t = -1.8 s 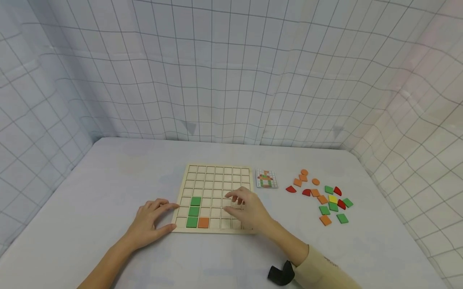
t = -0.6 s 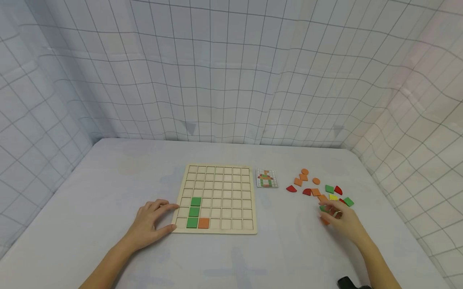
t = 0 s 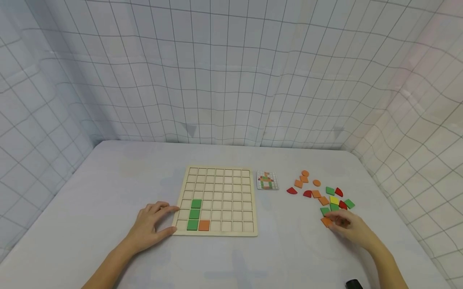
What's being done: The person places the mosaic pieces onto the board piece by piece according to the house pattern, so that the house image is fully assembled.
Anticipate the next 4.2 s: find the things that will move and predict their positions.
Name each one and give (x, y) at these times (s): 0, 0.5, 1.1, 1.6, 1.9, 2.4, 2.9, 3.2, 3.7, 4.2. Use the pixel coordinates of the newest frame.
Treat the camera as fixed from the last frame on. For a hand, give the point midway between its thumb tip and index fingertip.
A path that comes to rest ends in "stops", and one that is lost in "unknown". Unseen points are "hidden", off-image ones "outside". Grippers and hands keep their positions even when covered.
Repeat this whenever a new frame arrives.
orange square tile: (326, 222) (326, 221) (314, 212) (277, 199) (255, 199) (226, 216) (217, 224) stops
right hand: (319, 222) (320, 222) (308, 215) (271, 202) (250, 202) (219, 217) (210, 225) (210, 226) (210, 226) (212, 222)

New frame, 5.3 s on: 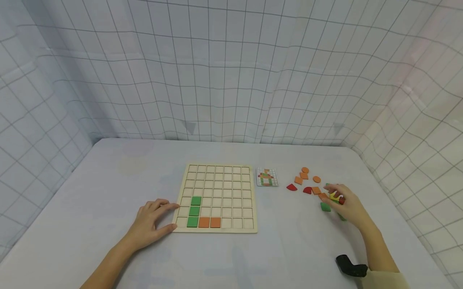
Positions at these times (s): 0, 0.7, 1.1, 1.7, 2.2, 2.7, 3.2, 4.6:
green square tile: (326, 207) (326, 207) (325, 207) (296, 191) (258, 189) (230, 198) (227, 201) (227, 202)
right hand: (316, 195) (321, 208) (320, 208) (290, 193) (253, 191) (225, 200) (221, 202) (299, 189)

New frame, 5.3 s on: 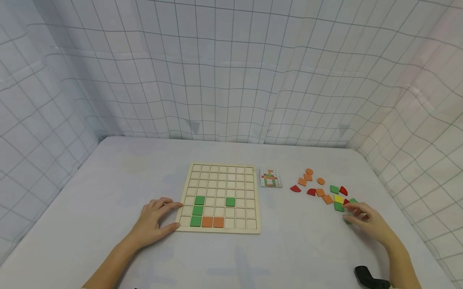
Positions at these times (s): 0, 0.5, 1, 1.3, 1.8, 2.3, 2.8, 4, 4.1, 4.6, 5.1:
green square tile: (347, 219) (347, 219) (347, 216) (337, 203) (294, 192) (258, 196) (233, 207) (230, 212) stops
right hand: (337, 213) (341, 218) (340, 216) (329, 205) (286, 195) (250, 198) (225, 210) (240, 194) (249, 190) (292, 188) (322, 198)

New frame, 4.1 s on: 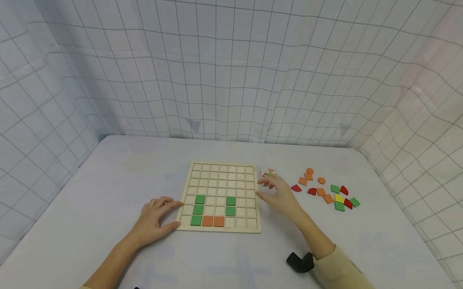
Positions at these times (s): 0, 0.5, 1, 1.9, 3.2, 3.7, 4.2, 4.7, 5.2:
green square tile: (339, 206) hidden hidden (340, 206) (301, 190) (264, 198) (241, 211) (231, 221) (230, 221)
right hand: (250, 189) (293, 188) (322, 198) (334, 208) (296, 194) (259, 201) (234, 213) (225, 223) (224, 224)

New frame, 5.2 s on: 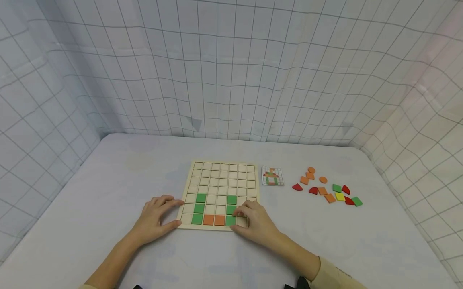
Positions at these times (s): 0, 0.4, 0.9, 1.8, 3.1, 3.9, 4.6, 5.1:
red quarter-circle tile: (313, 190) (313, 190) (313, 190) (313, 190) (267, 173) (203, 183) (193, 188) (193, 188)
right hand: (225, 223) (232, 211) (285, 183) (307, 191) (260, 175) (197, 184) (187, 188) (187, 188)

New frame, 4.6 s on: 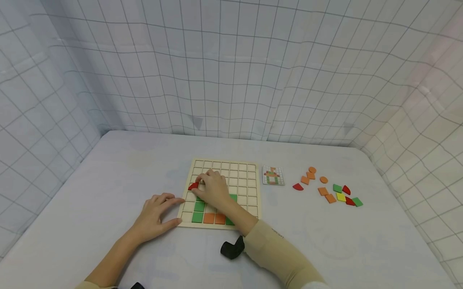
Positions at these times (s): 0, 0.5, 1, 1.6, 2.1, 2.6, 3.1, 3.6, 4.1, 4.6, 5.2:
yellow square tile: (341, 197) (341, 197) (341, 197) (341, 197) (341, 197) (341, 197) (341, 197) (341, 197) (340, 191) (313, 176) (263, 174)
right hand: (187, 186) (187, 186) (189, 181) (239, 169) (288, 172) (322, 183) (336, 195) (335, 197) (334, 193) (306, 179) (257, 176)

